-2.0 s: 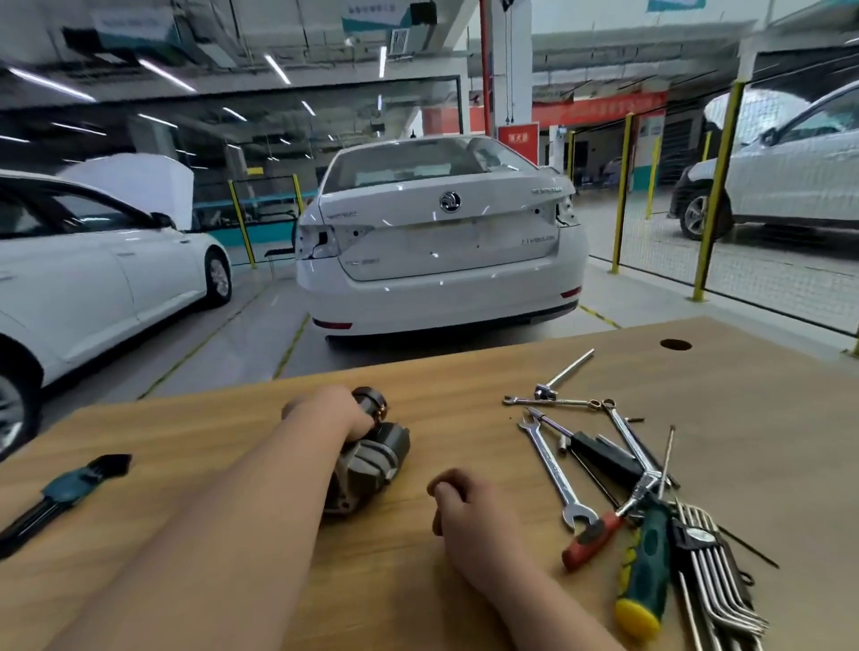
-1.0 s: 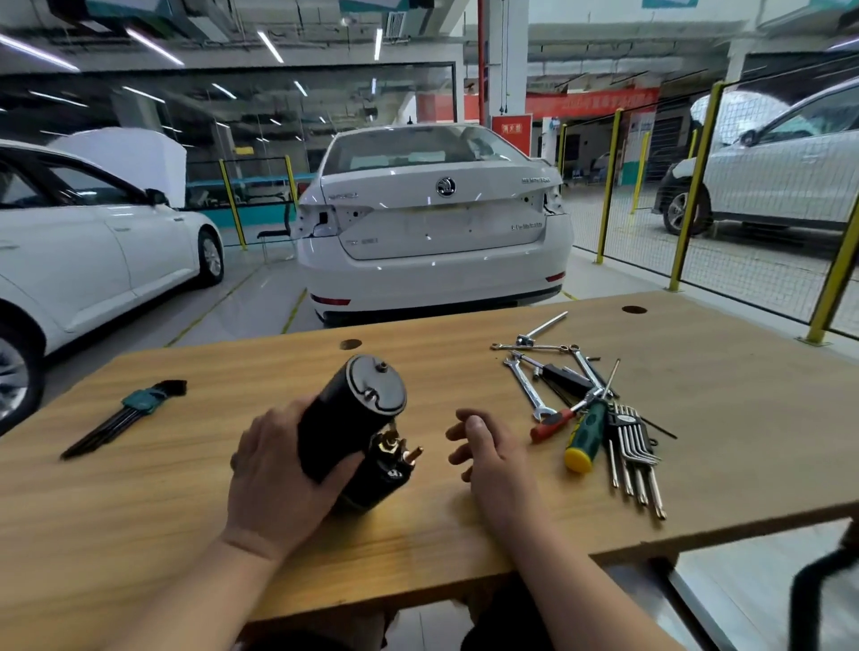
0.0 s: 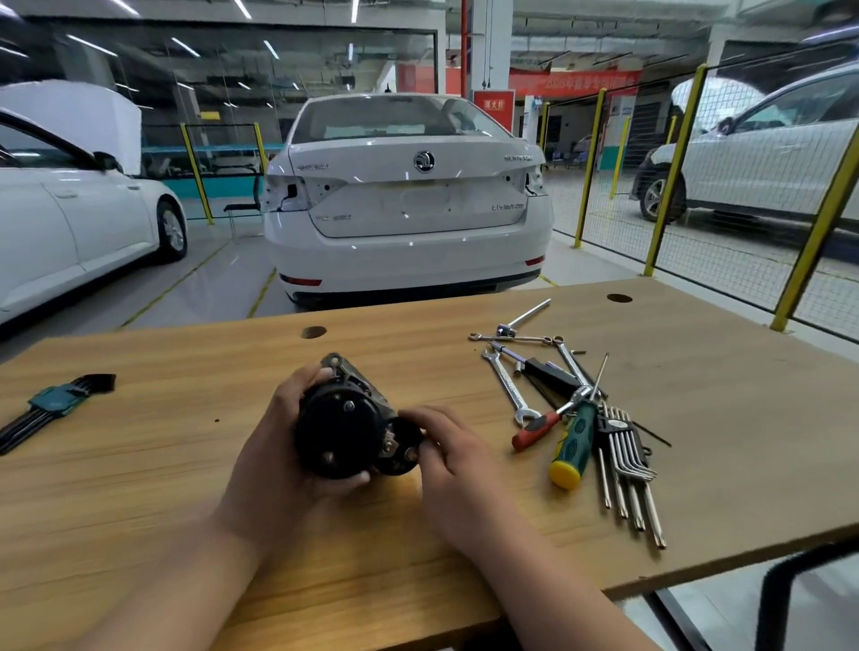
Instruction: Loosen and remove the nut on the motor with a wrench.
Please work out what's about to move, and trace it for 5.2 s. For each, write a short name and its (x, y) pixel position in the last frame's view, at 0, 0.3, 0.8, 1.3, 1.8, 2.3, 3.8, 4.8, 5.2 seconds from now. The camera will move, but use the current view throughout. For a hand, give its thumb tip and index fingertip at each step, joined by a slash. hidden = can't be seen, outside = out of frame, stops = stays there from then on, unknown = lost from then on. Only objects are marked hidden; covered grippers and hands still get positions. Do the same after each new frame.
black starter motor: (352, 423) (373, 405) (376, 360) (382, 367) (383, 367) (358, 370) (350, 367) (352, 385) (352, 385)
silver combination wrench: (574, 365) (574, 365) (574, 365) (568, 352) (562, 340) (431, 361) (429, 346) (430, 355) (413, 358)
left hand: (377, 467)/(330, 374) (397, 452)/(372, 361) (386, 398)/(370, 325) (391, 415)/(371, 329) (396, 412)/(373, 328) (367, 405)/(353, 332) (344, 354)/(337, 326) (298, 325)/(335, 356) (299, 327)/(337, 357)
right hand: (415, 439)/(391, 411) (431, 403)/(400, 385) (546, 319)/(531, 323) (570, 353)/(567, 352) (552, 334)/(571, 339) (437, 341)/(433, 347) (441, 319)/(431, 321) (439, 310)/(412, 331) (425, 309)/(396, 331)

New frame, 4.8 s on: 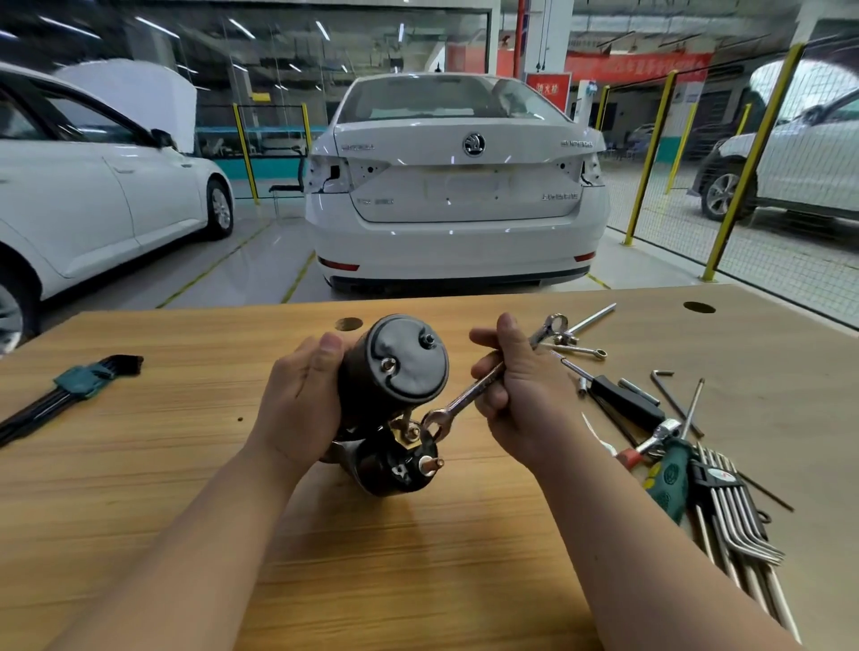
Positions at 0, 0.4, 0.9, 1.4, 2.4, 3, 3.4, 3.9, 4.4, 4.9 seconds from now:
black starter motor: (393, 403) (394, 403) (396, 402) (377, 407) (368, 409) (374, 407) (370, 406) (389, 404) (400, 399) (396, 403)
silver combination wrench: (494, 375) (475, 379) (488, 383) (478, 408) (468, 386) (471, 394) (465, 396) (463, 433) (462, 462) (462, 462)
large double open-end wrench: (596, 435) (596, 435) (596, 435) (596, 435) (596, 435) (596, 435) (596, 435) (596, 435) (596, 435) (560, 395)
left hand: (334, 325)/(375, 364) (334, 328)/(378, 367) (335, 333)/(384, 355) (314, 347)/(365, 362) (307, 349)/(358, 369) (318, 355)/(359, 365) (336, 366)/(350, 370) (327, 345)/(352, 375) (344, 340)/(360, 373) (339, 341)/(355, 375)
right hand: (503, 316)/(468, 338) (488, 315)/(449, 339) (513, 322)/(474, 346) (509, 353)/(469, 374) (474, 355)/(469, 348) (478, 362)/(481, 357) (465, 365)/(468, 359) unknown

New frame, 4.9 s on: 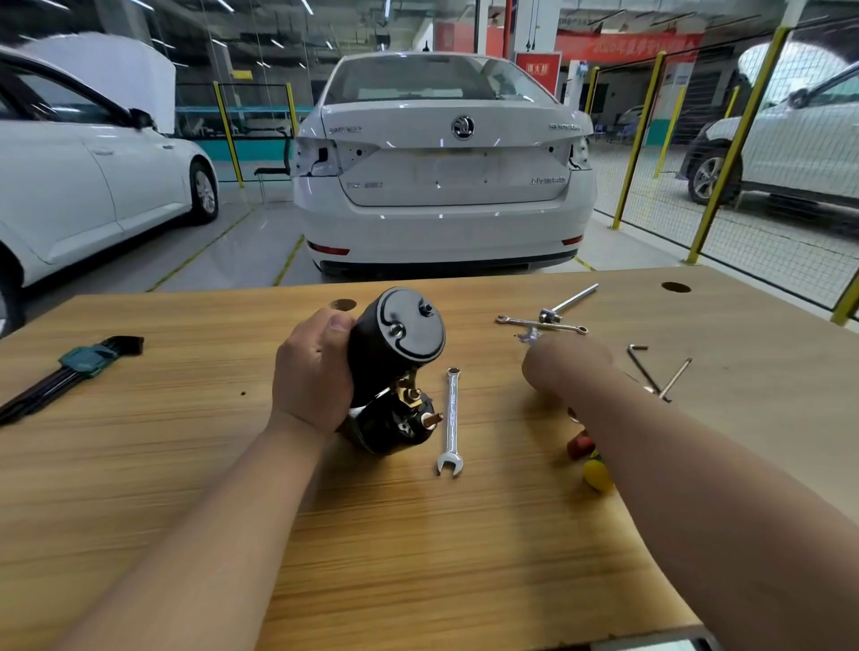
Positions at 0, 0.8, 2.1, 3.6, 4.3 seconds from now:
black starter motor: (392, 372) (378, 380) (378, 377) (356, 373) (352, 374)
large double open-end wrench: (540, 362) (546, 484) (567, 532) (461, 374) (474, 389)
left hand: (339, 315)/(353, 347) (390, 341)/(351, 358) (391, 336)/(345, 334) (331, 366)/(331, 344) (328, 371)/(331, 348)
right hand: (543, 363)/(529, 351) (472, 416)/(473, 382) (462, 423)/(430, 378) (454, 324)/(444, 341) (483, 325)/(455, 361)

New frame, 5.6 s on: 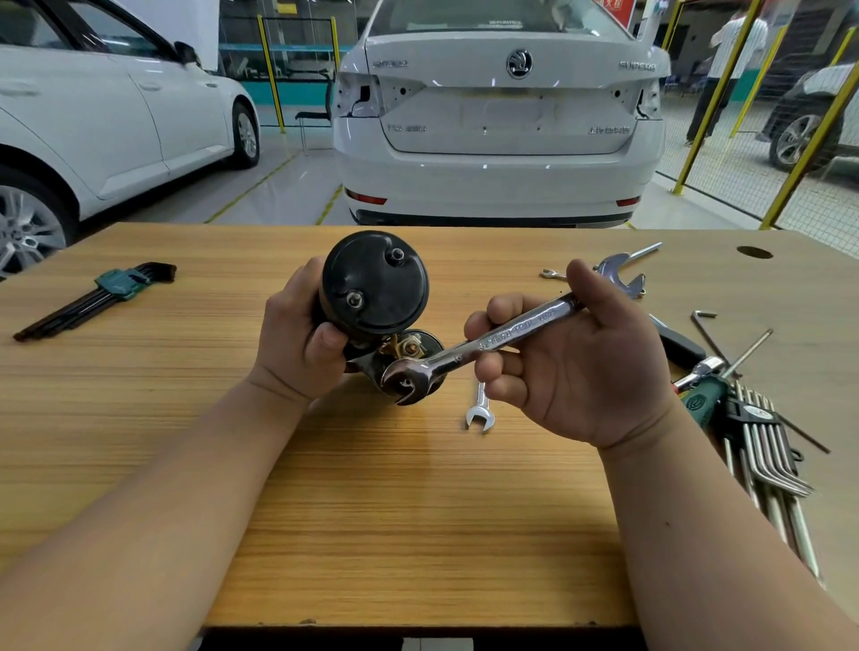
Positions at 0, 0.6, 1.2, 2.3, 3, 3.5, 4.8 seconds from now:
black starter motor: (380, 313) (375, 313) (390, 309) (390, 308) (394, 307) (408, 300) (398, 302)
large double open-end wrench: (513, 330) (507, 327) (533, 300) (531, 289) (542, 264) (538, 238) (528, 243)
left hand: (349, 301)/(361, 283) (347, 304)/(355, 289) (358, 293)/(364, 268) (358, 295)/(367, 275) (367, 288)/(373, 271) (381, 274)/(382, 262) (360, 285)/(380, 275)
right hand: (556, 264)/(479, 317) (539, 270)/(490, 309) (556, 255)/(529, 287) (554, 218)/(528, 277) (535, 193)/(524, 245) (522, 166)/(499, 240) (511, 170)/(510, 246)

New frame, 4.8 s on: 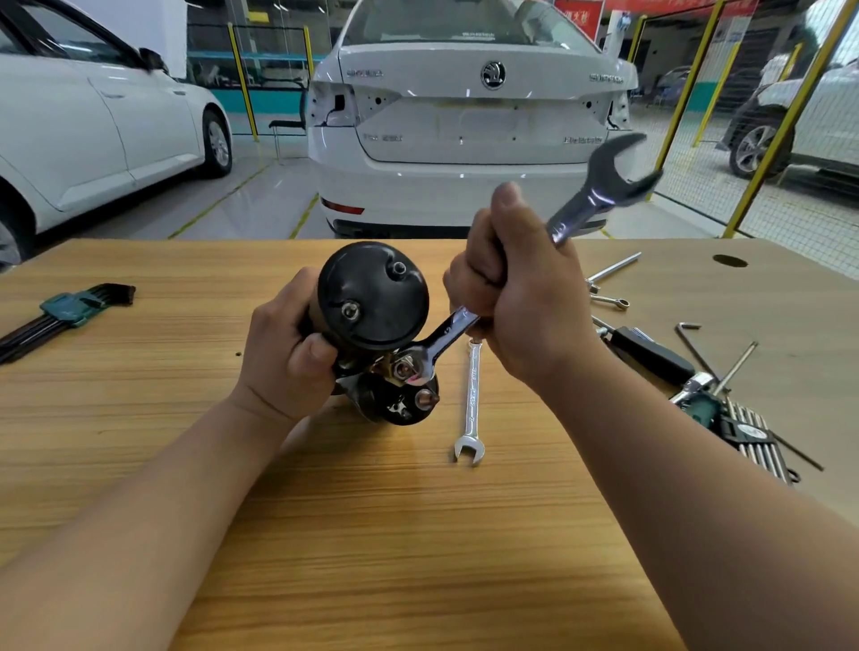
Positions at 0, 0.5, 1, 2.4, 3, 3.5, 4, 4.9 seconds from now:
large double open-end wrench: (517, 268) (488, 243) (474, 272) (506, 258) (447, 255) (553, 294) (574, 383) (576, 369)
left hand: (333, 318)/(357, 298) (315, 295)/(358, 296) (342, 303)/(369, 292) (324, 317)/(360, 295) unknown
right hand: (497, 190)/(499, 273) (453, 175)/(477, 245) (462, 200)/(481, 261) (490, 184)/(494, 261) (425, 182)/(445, 245) (565, 215)/(546, 279) (603, 320)/(554, 376) (595, 302)/(542, 364)

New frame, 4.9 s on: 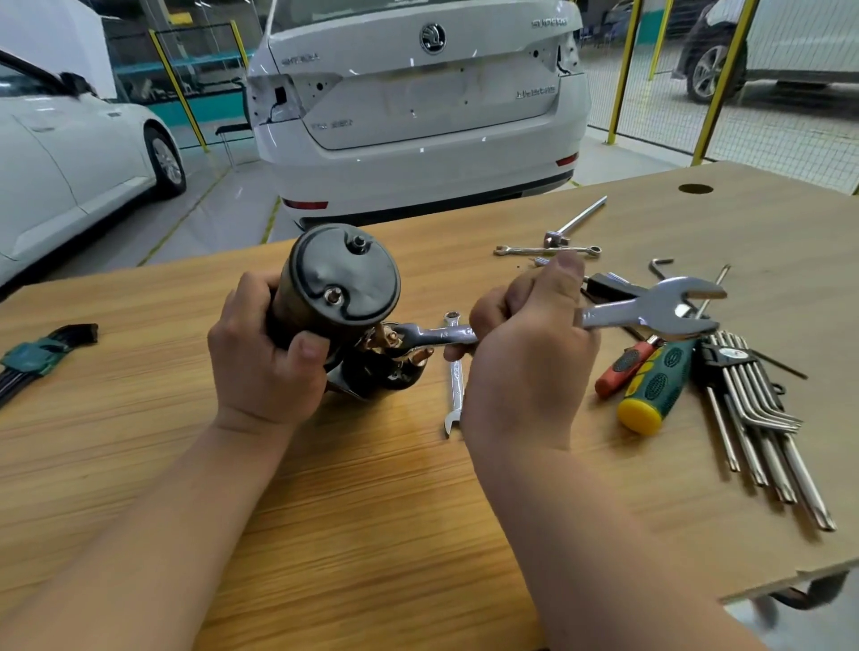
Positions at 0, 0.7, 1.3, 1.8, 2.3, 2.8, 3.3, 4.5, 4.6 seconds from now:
black starter motor: (346, 309) (342, 312) (339, 306) (335, 309) (332, 313) (335, 314) (331, 313) (338, 294) (331, 297)
large double open-end wrench: (544, 323) (537, 322) (499, 245) (411, 211) (481, 210) (536, 365) (531, 352) (431, 233) (402, 230)
left hand: (309, 298)/(296, 300) (307, 313)/(295, 296) (299, 310)/(300, 283) unknown
right hand: (554, 252)/(506, 324) (558, 255)/(513, 326) (488, 177)/(480, 247) (370, 144)/(402, 203) (472, 140)/(485, 186) (553, 296)/(525, 361) (544, 284)/(488, 344) (406, 175)/(430, 219) (365, 173)/(396, 215)

